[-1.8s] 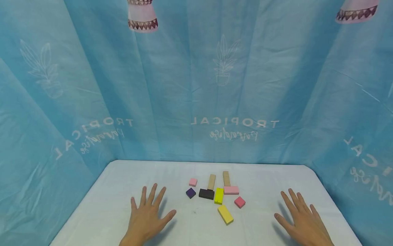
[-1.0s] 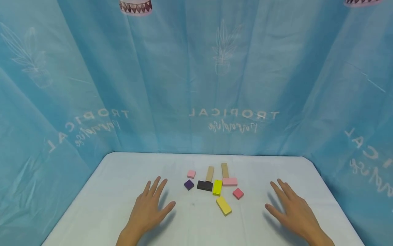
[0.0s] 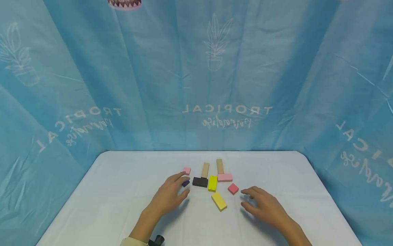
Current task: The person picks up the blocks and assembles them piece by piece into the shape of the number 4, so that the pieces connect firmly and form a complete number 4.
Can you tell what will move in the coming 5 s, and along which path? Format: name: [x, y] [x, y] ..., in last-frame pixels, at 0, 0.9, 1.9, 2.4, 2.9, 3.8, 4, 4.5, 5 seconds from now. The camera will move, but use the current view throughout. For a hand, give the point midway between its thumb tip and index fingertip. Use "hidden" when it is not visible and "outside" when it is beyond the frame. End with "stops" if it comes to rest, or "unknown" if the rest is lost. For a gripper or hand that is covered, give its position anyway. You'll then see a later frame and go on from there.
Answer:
left hand: [185, 184] [195, 184] [203, 180] [205, 180] stops
right hand: [236, 198] [223, 200] [214, 203] [215, 204] [214, 204] [215, 203] [215, 203] [217, 202] [214, 207]

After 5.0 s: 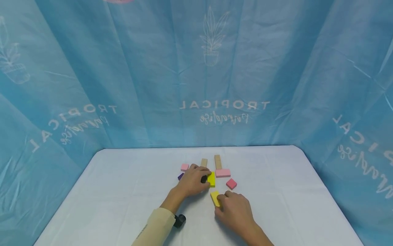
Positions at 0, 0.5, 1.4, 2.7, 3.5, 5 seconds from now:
pale yellow rectangular block: [217, 200] [215, 202] [215, 206] [214, 212] stops
right hand: [212, 203] [211, 206] [212, 211] [212, 219] [211, 221] [211, 216]

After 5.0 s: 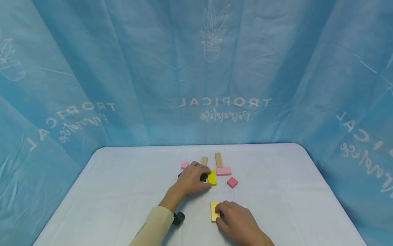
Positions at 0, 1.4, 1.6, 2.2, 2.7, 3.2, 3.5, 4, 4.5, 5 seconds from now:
right hand: [212, 215] [211, 215] [212, 215] [211, 213] [217, 206] [222, 199] [224, 194] [226, 186] stops

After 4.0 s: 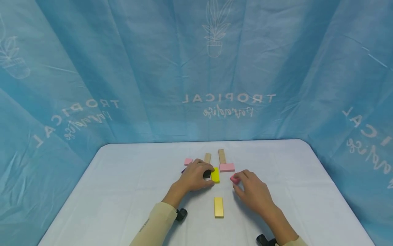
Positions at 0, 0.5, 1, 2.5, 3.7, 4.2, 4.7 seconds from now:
bright yellow rectangular block: [215, 174] [215, 175] [215, 175] [216, 181] [217, 186] stops
left hand: [210, 175] [210, 175] [210, 176] [211, 181] [212, 188] [213, 188] [214, 190]

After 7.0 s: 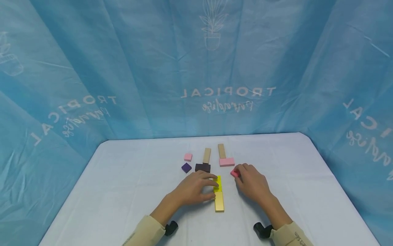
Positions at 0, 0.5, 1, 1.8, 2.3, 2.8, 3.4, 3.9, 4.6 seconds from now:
coral pink square block: [235, 174] [235, 173] [235, 173] [235, 173] [233, 173] [228, 171] [222, 170] [219, 171] [217, 171]
right hand: [230, 175] [230, 175] [229, 175] [230, 175] [228, 175] [223, 173] [218, 172] [215, 172] [214, 172]

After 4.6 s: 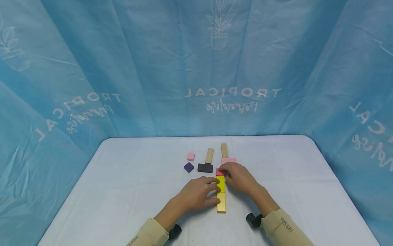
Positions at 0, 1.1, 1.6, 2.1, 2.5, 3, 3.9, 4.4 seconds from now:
right hand: [217, 172] [216, 173] [216, 173] [214, 172] [215, 173] [214, 173] [214, 174] [215, 181]

